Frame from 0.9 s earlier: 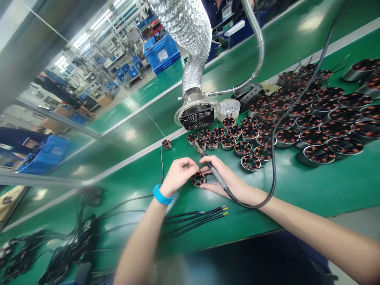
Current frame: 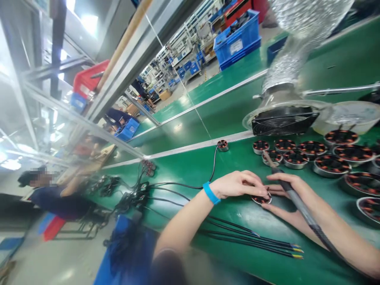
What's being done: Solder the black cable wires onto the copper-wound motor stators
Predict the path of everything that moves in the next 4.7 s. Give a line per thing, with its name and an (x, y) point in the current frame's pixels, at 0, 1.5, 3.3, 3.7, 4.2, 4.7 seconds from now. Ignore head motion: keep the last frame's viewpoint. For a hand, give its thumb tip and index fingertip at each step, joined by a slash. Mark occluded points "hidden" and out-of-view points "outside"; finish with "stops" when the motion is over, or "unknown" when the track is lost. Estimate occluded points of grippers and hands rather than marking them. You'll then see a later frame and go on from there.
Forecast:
soldering iron with grey handle: (297, 202) (294, 204) hidden hidden hidden (284, 209)
thin silver solder wire: (205, 129) (214, 147) hidden hidden hidden hidden
left hand: (276, 197)/(271, 199) (248, 188)/(249, 189) unknown

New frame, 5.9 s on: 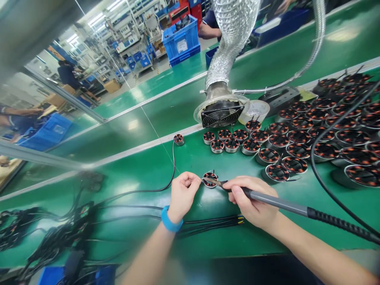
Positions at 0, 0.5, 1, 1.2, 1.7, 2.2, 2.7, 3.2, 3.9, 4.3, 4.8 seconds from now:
soldering iron with grey handle: (267, 199) (267, 199) (240, 189) (229, 186) (217, 188) (222, 188) (226, 189) (268, 192) (264, 192) (270, 192) (270, 193)
copper-wound motor stator: (210, 180) (210, 180) (210, 180) (210, 179) (204, 181) stops
thin silver solder wire: (163, 145) (163, 146) (162, 145) (162, 145) (167, 141) stops
right hand: (232, 185)/(224, 188) (233, 184)/(226, 187) (223, 179)/(218, 168) (214, 185)/(211, 164) (205, 187)/(200, 169) (209, 179)/(200, 171) (212, 178)/(204, 169) (235, 180)/(228, 182) (231, 182)/(224, 185) (237, 180)/(229, 182) (238, 180)/(228, 181)

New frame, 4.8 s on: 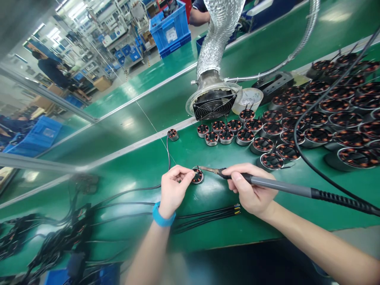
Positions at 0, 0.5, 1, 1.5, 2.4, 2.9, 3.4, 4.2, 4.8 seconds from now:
soldering iron with grey handle: (264, 182) (248, 185) (216, 181) (211, 181) (238, 178) (254, 181) (257, 178) (214, 177) (214, 176)
copper-wound motor stator: (197, 177) (197, 177) (197, 178) (196, 178) (199, 176) (199, 176) (199, 176) (199, 177) (201, 169)
thin silver solder wire: (159, 135) (158, 135) (161, 130) (161, 125) (156, 134) (156, 136) (156, 136) (154, 135) (151, 145)
long black cable: (144, 203) (144, 203) (143, 202) (140, 203) (142, 203) (144, 201) (144, 200) (142, 202) (135, 209)
right hand: (231, 172)/(222, 173) (218, 171)/(210, 169) (202, 173)/(191, 164) (202, 174)/(188, 167) (214, 164)/(208, 159) (224, 171)/(217, 176) (226, 169)/(219, 171) (199, 184)/(195, 160) (207, 174)/(197, 163)

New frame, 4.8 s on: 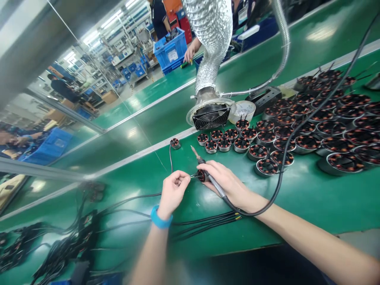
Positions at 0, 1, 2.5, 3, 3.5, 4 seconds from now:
thin silver solder wire: (156, 153) (163, 157) (164, 136) (165, 154) (163, 161) (162, 163)
left hand: (191, 177)/(190, 181) (202, 184)/(195, 182) (197, 180)/(197, 185) (197, 182)/(195, 184) (195, 178)/(192, 182) (196, 178)/(194, 177)

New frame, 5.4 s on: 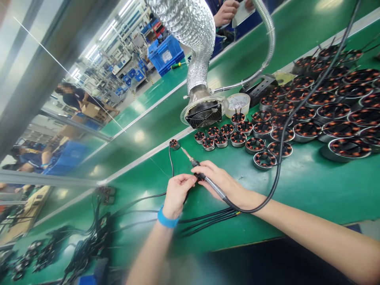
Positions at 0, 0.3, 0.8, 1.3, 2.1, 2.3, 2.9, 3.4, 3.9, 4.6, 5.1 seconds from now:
soldering iron with grey handle: (211, 183) (212, 183) (215, 180) (239, 175) (211, 161) (209, 164) (212, 168) (210, 179) (214, 168) (214, 171) (214, 172)
copper-wound motor stator: (199, 177) (200, 177) (200, 174) (196, 173) (176, 143) stops
copper-wound motor stator: (208, 143) (208, 143) (208, 143) (208, 143) (206, 145) (205, 148) (204, 155) (198, 165) (199, 167) (200, 174) (200, 173)
thin silver solder wire: (158, 165) (162, 166) (161, 166) (161, 135) (154, 144) (148, 159) (153, 127) (152, 147) (157, 128) (155, 146) (159, 133)
long black cable: (145, 211) (147, 210) (147, 210) (148, 210) (142, 205) (143, 206) (136, 208) (148, 203) stops
left hand: (198, 177)/(197, 181) (196, 175)/(195, 178) (197, 177)/(197, 178) (204, 174)/(199, 168) (178, 172)/(168, 165) (175, 181)/(168, 176) (168, 142)/(167, 140) (180, 185)/(187, 190) (192, 159)/(196, 160) (195, 174)/(195, 179) (197, 162)/(197, 163)
right hand: (201, 179)/(191, 172) (202, 179)/(192, 171) (201, 178)/(195, 167) (222, 159)/(215, 151) (214, 160)/(201, 155) (211, 161)/(199, 156) (207, 165)/(200, 160) (204, 175)/(194, 171) (201, 175)/(200, 160) (200, 179)/(196, 163) unknown

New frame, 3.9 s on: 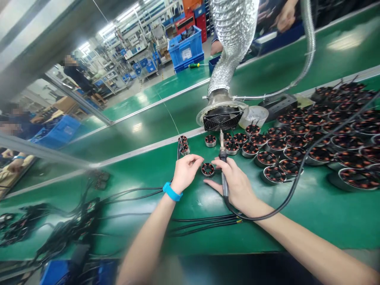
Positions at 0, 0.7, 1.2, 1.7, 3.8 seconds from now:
copper-wound motor stator: (208, 169) (209, 176) (203, 176) hidden (201, 177)
thin silver solder wire: (172, 121) (168, 138) (172, 126) (170, 126) (154, 150)
left hand: (202, 159)/(204, 162) (204, 175)/(201, 180) (206, 164)/(205, 165) (215, 174)/(209, 176) (192, 196)/(193, 189)

